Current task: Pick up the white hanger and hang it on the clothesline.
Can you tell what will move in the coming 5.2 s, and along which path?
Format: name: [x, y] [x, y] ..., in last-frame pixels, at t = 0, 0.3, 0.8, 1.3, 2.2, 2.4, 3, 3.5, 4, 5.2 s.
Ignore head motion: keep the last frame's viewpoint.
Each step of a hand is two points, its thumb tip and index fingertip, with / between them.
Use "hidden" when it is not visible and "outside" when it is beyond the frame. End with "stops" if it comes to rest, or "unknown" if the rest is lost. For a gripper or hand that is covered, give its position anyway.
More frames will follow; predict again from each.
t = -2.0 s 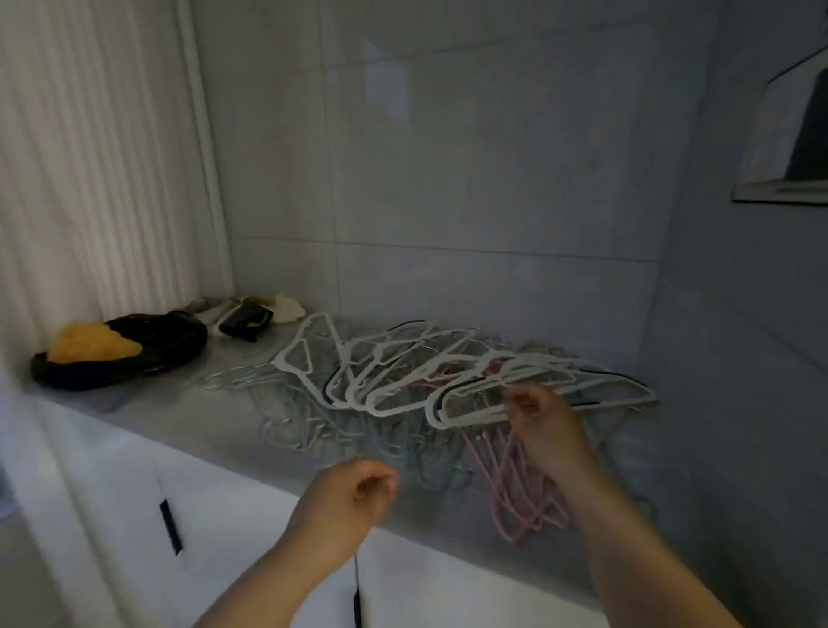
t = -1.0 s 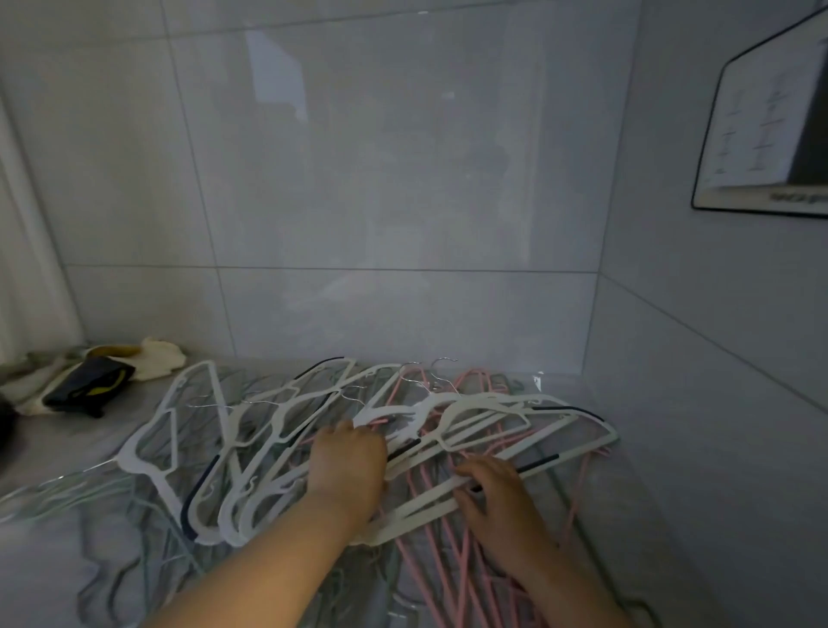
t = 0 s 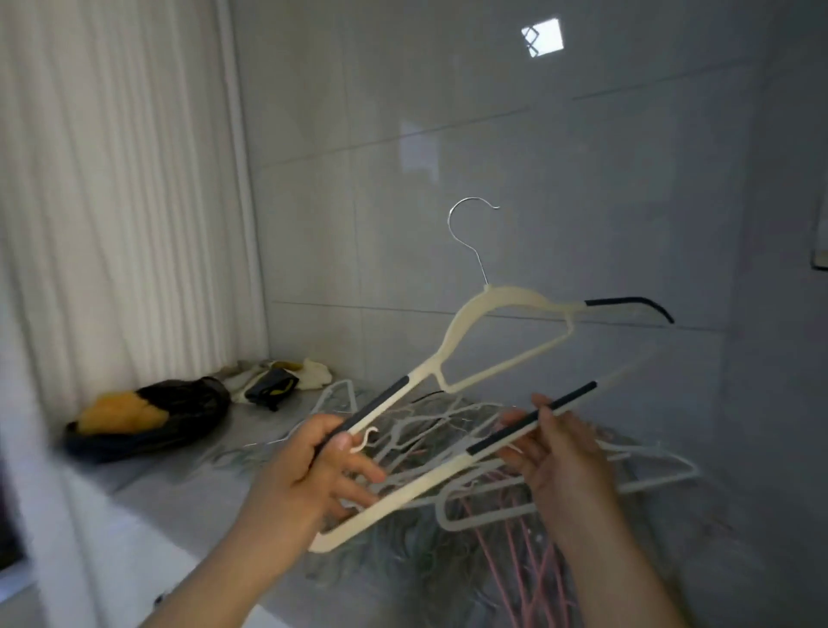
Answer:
cream hanger with black grips: [505, 375] [249, 442] hidden hidden hidden hidden hidden hidden hidden hidden
left hand: [345, 432]/[359, 442] [9, 601]/[40, 597] unknown
right hand: [535, 406]/[522, 402] [331, 461]/[313, 467] unknown

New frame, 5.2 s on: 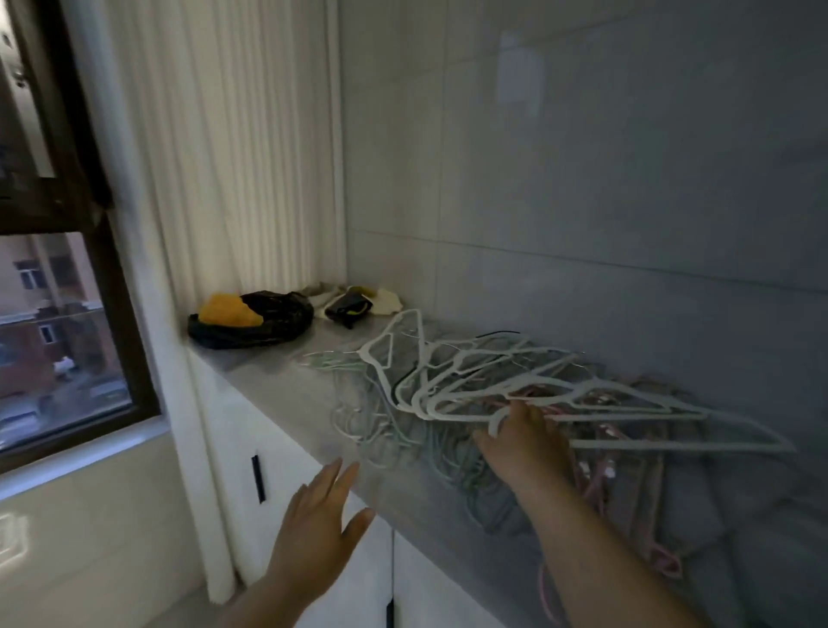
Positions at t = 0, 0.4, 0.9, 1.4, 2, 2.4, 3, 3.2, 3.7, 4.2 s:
white plastic hanger: [621, 421] [653, 422] [648, 408] [700, 385] [703, 398] [760, 413] [637, 334] [514, 321] [249, 365] hidden
white plastic hanger: [537, 395] [537, 395] [537, 395] [537, 395] [564, 418] [563, 419] [557, 430] stops
left hand: [374, 490]/[354, 442] [407, 499]/[377, 437] [399, 492]/[380, 439] [386, 484]/[377, 439] [501, 449]/[509, 421] [498, 448]/[494, 451] [528, 366]/[525, 357] [522, 314]/[498, 308] [245, 375]/[259, 371] unknown
right hand: [479, 425]/[510, 399] [557, 437]/[596, 428] [631, 441]/[634, 434] [713, 453]/[716, 422] [719, 462]/[723, 435] [772, 475]/[781, 447] [648, 419]/[653, 390] [550, 413]/[543, 382] [197, 537]/[230, 506] unknown

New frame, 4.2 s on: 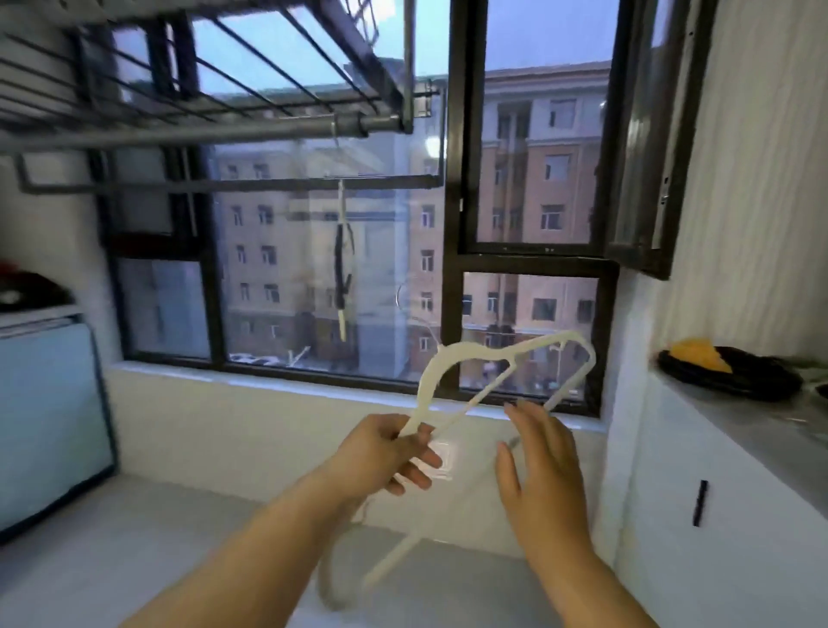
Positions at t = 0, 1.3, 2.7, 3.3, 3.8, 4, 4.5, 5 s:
white plastic hanger: [466, 427] [155, 241] [242, 241] [236, 250] stops
left hand: [427, 427]/[437, 438] [148, 232]/[139, 248] [252, 232]/[242, 239] [199, 242]/[216, 250] [385, 451]/[386, 466] [530, 482]/[537, 500] [814, 576]/outside outside
right hand: [502, 454]/[505, 420] [344, 356]/[341, 348] [389, 365]/[385, 365] [397, 391]/[396, 385] [545, 471]/[542, 462] [721, 528]/[712, 515] outside outside

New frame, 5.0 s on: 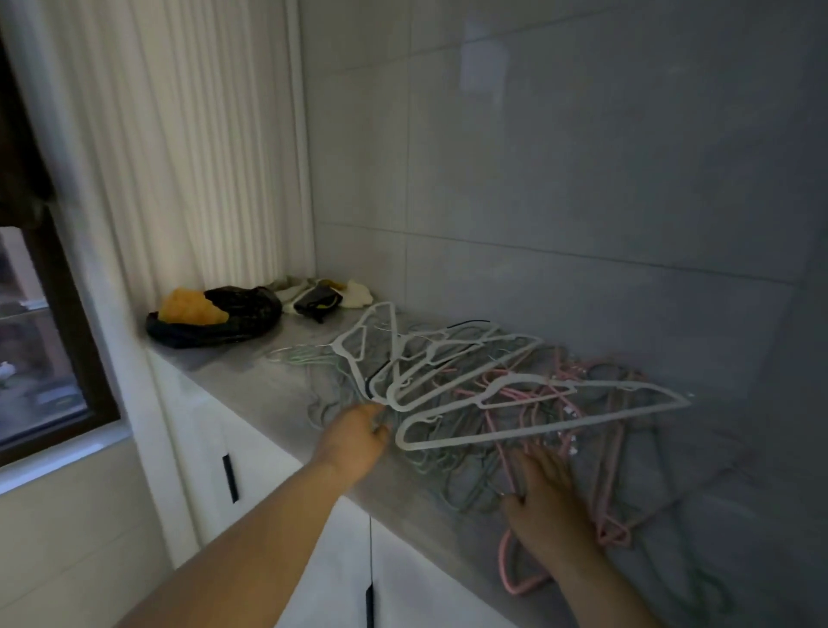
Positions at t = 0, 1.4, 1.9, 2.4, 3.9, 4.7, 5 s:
white plastic hanger: [533, 407] [490, 361] [442, 340] [305, 401] hidden hidden hidden
left hand: [383, 423]/[386, 416] [427, 385]/[438, 393] [365, 359]/[380, 358] [209, 502]/[239, 512] unknown
right hand: [503, 480]/[506, 428] [516, 423]/[533, 367] [497, 384]/[518, 339] [286, 341]/[306, 352] unknown

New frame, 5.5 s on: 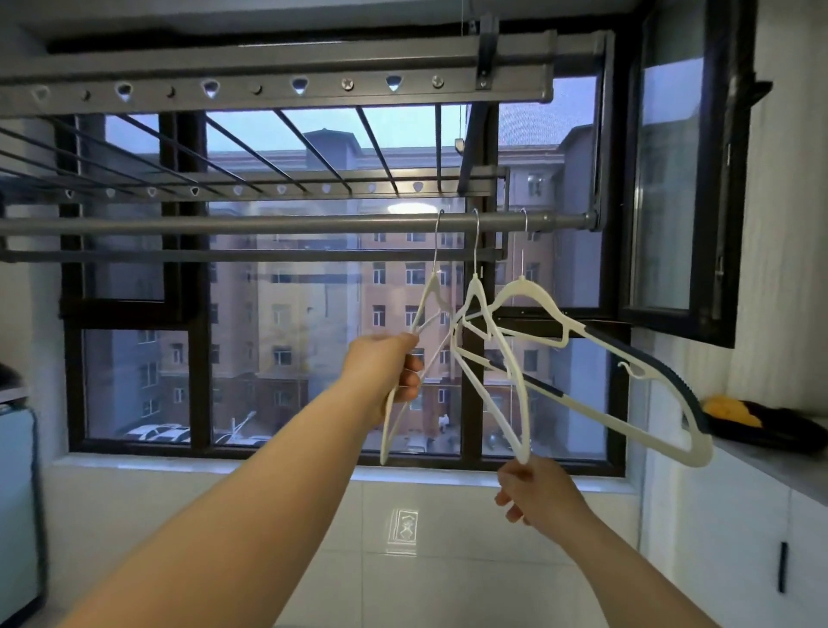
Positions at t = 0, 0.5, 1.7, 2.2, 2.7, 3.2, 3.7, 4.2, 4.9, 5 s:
white plastic hanger: [427, 343] [442, 355] stops
left hand: [413, 336]/[420, 349] [373, 369]/[386, 379] outside outside outside outside outside outside outside outside
right hand: [492, 467]/[493, 474] [507, 483]/[504, 489] outside outside outside outside outside outside outside [784, 585]/[801, 604]

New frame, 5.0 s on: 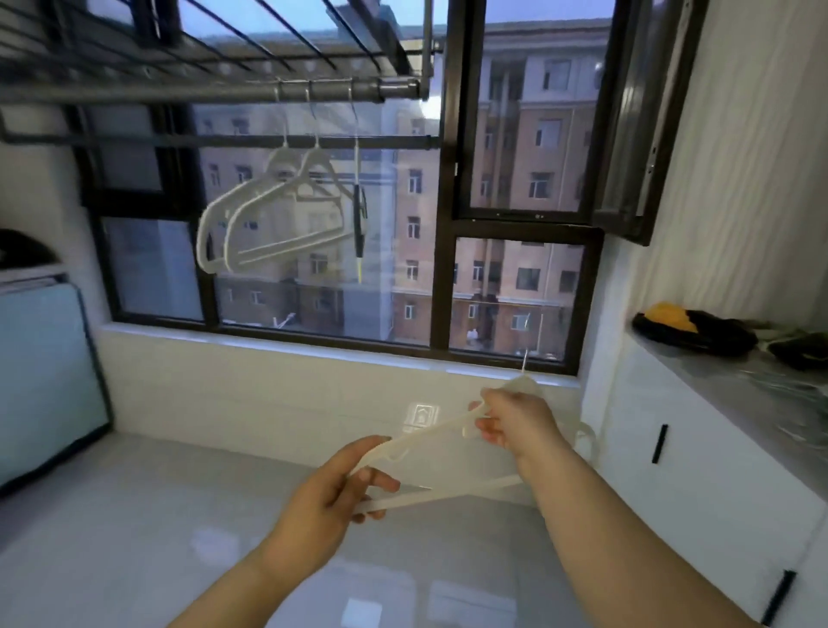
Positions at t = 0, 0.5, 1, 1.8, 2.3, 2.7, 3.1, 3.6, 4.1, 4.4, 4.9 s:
white plastic hanger: [489, 447] [108, 477] [123, 358] [236, 200] [257, 211] [258, 217] [257, 216] [257, 216] hidden hidden hidden
left hand: [362, 461]/[391, 444] outside [4, 343]/[3, 344] [132, 102]/[131, 70] [140, 108]/[140, 92] [136, 109]/[132, 87] [137, 129]/[137, 108] [199, 301]/[173, 298] [501, 475]/[494, 489] [655, 474]/[664, 481] [796, 425]/[807, 432]
right hand: [481, 392]/[477, 400] [177, 422]/[166, 426] [110, 304]/[111, 311] [234, 146]/[218, 159] [246, 160]/[254, 168] [246, 152]/[261, 167] [226, 129]/[241, 145] [261, 166]/[225, 182] [715, 526]/[693, 532] outside outside

